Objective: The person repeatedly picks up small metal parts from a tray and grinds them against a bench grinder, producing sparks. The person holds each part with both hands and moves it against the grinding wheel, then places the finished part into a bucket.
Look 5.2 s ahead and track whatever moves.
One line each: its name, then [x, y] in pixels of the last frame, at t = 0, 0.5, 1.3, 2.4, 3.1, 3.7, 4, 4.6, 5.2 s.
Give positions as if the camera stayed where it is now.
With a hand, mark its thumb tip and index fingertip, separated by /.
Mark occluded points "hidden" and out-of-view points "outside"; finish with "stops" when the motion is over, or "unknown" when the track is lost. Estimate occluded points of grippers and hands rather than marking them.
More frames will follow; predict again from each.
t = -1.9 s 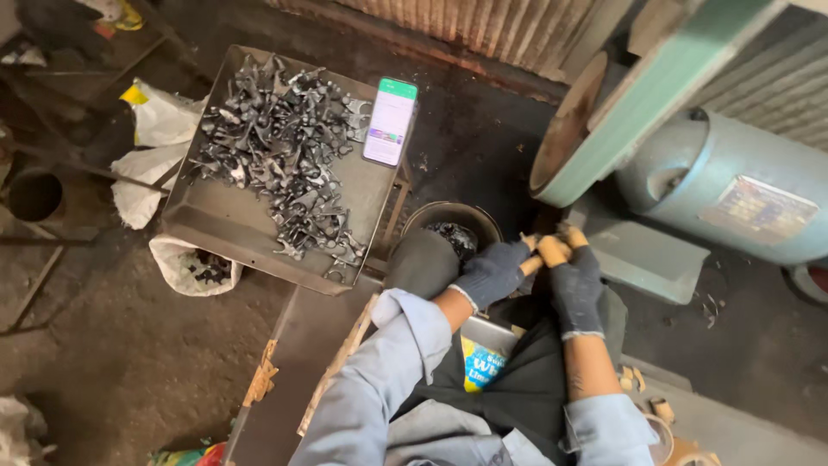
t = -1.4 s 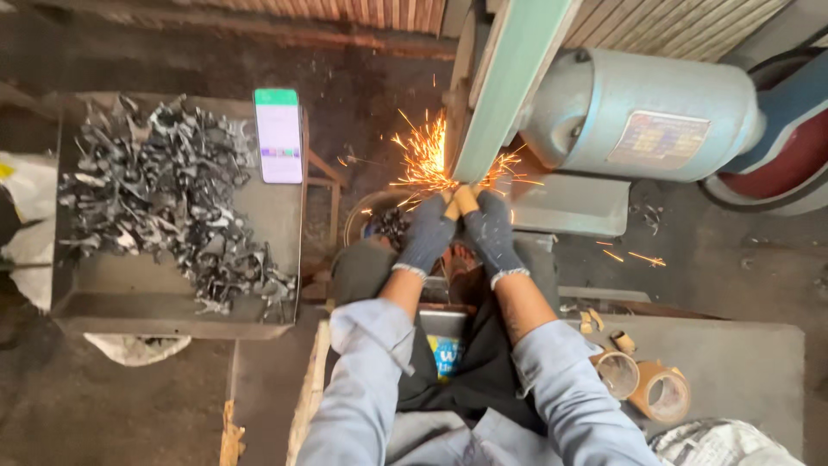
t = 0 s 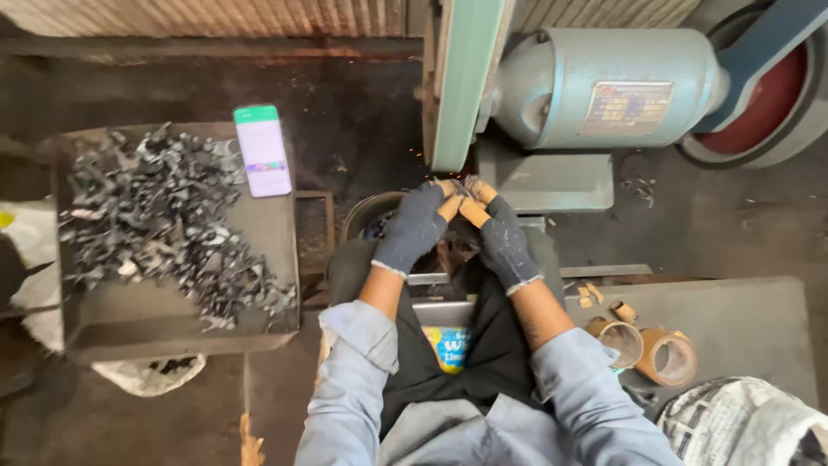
small forked metal part: [462, 189] [451, 189] [456, 240] [444, 193] [469, 176] hidden hidden hidden hidden
small forked metal part: hidden hidden hidden hidden hidden hidden [269, 227] [445, 232] [444, 184]
left hand: [454, 207]/[449, 200] [454, 194]/[460, 184] [469, 268]/[460, 228] [459, 222]/[456, 197] [473, 189]/[479, 196] [265, 250]/[264, 250] [287, 240]/[279, 234] [444, 244]/[435, 243] [434, 196]/[441, 192]
right hand: [463, 203]/[460, 186] [445, 211]/[442, 196] [461, 248]/[440, 245] [446, 200]/[438, 193] [482, 163]/[475, 171] [408, 260]/[410, 231] [387, 277]/[388, 249] [457, 230]/[440, 242] [450, 193]/[441, 192]

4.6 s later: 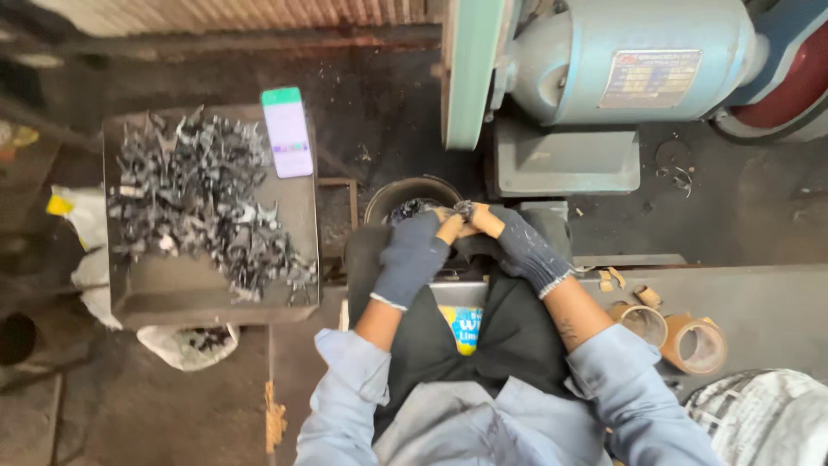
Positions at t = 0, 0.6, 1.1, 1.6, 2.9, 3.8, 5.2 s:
small forked metal part: [462, 211] [463, 165] [473, 162] [476, 186] [453, 161] [473, 190] [466, 170]
left hand: [460, 222]/[453, 223] [453, 176]/[460, 173] [469, 169]/[473, 167] [474, 204]/[471, 189] [450, 163]/[454, 160] [473, 216]/[474, 179] [468, 182]/[475, 175]
right hand: [474, 209]/[458, 222] [468, 173]/[460, 173] [480, 163]/[470, 166] [475, 190]/[486, 171] [457, 160]/[447, 163] [476, 211]/[478, 178] [456, 184]/[456, 177]

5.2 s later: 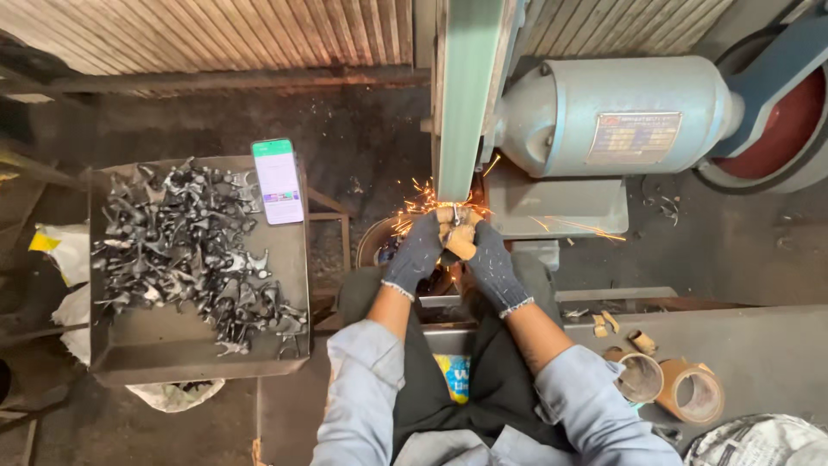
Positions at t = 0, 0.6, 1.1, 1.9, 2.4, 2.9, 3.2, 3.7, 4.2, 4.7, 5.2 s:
small forked metal part: [457, 215] [454, 225] [461, 213] [380, 235] hidden hidden hidden hidden hidden hidden hidden
left hand: [459, 227]/[466, 219] [467, 252]/[448, 209] [467, 241]/[472, 238] [405, 263]/[386, 241] [329, 351]/[292, 348] [329, 365]/[290, 360] [332, 368]/[293, 364] [316, 365]/[289, 359] [280, 210]/[273, 197] [268, 251]/[267, 249] [311, 253]/[307, 239]
right hand: [447, 231]/[447, 222] [456, 229]/[446, 227] [469, 214]/[460, 218] [444, 265]/[444, 246] [398, 326]/[409, 320] [417, 346]/[428, 333] [415, 341]/[426, 333] [416, 350]/[418, 335] [406, 335]/[412, 328] [407, 325]/[410, 319] [403, 304]/[407, 274]

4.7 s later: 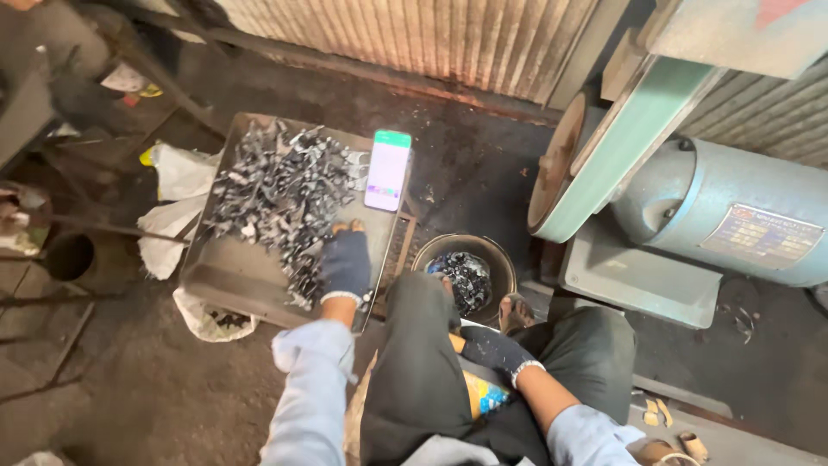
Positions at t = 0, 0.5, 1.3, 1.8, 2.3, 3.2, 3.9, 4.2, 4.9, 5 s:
small forked metal part: hidden [393, 228] [530, 245] [557, 251] [577, 257] [532, 247] [526, 242] [554, 253] stops
left hand: [357, 229]/[356, 227] [401, 243]/[399, 230] [539, 247]/[525, 253] [556, 258]/[556, 261] [571, 272]/[576, 268] [529, 268]/[522, 261] [521, 242]/[524, 238] [552, 261]/[551, 259] [558, 258]/[570, 248] [552, 255]/[561, 247]
right hand: [454, 341]/[456, 338] [464, 320]/[474, 293] [545, 245]/[521, 243] [568, 256]/[551, 255] [585, 261]/[590, 248] [548, 246]/[530, 242] [533, 247]/[527, 244] [567, 262]/[553, 255] [539, 269]/[541, 245] [535, 262]/[538, 243]

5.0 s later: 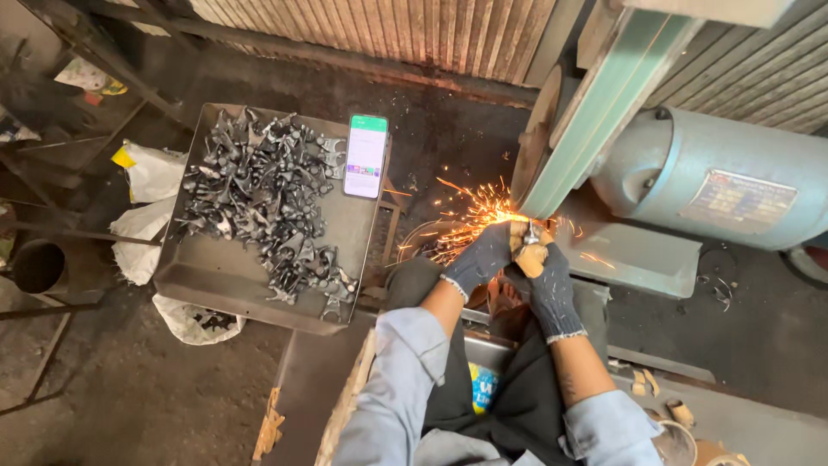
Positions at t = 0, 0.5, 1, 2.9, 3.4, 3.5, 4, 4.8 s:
small forked metal part: [530, 234] [525, 261] [520, 232] hidden hidden hidden hidden hidden
small forked metal part: hidden hidden hidden hidden [505, 274] [516, 283] [516, 225] [538, 228]
left hand: [534, 233]/[543, 225] [530, 291]/[524, 243] [526, 240]/[537, 239] [340, 212]/[341, 211] [505, 297]/[501, 275] [514, 311]/[506, 284] [519, 233]/[505, 240] [536, 233]/[536, 230]
right hand: [518, 241]/[520, 223] [531, 273]/[516, 261] [518, 251]/[519, 239] [514, 276]/[517, 263] [516, 267]/[507, 256] [527, 267]/[512, 265] [526, 228]/[508, 224] [548, 232]/[538, 231]

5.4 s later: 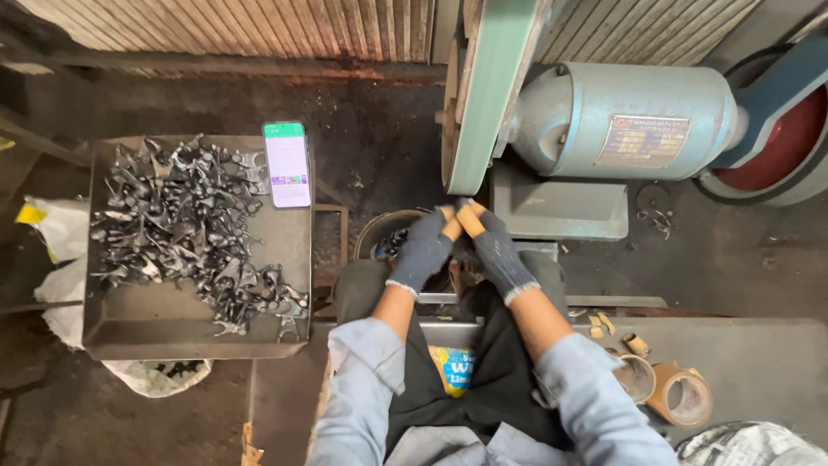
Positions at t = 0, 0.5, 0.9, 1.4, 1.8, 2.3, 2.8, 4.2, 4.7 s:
small forked metal part: [459, 205] [458, 204] [465, 212] [471, 203] [467, 243] [461, 219] [466, 236] [458, 204] [489, 200]
left hand: [458, 223]/[453, 216] [462, 223]/[449, 223] [455, 221]/[457, 212] [469, 209]/[466, 205] [464, 260]/[462, 226] [466, 217]/[474, 209] [466, 264]/[454, 220] [466, 236]/[467, 227] [484, 219]/[487, 230]
right hand: [460, 212]/[458, 209] [469, 199]/[455, 204] [469, 214]/[462, 207] [477, 207]/[465, 210] [464, 248]/[465, 238] [454, 223]/[451, 214] [464, 253]/[465, 232] [459, 215]/[450, 211] [500, 207]/[489, 208]

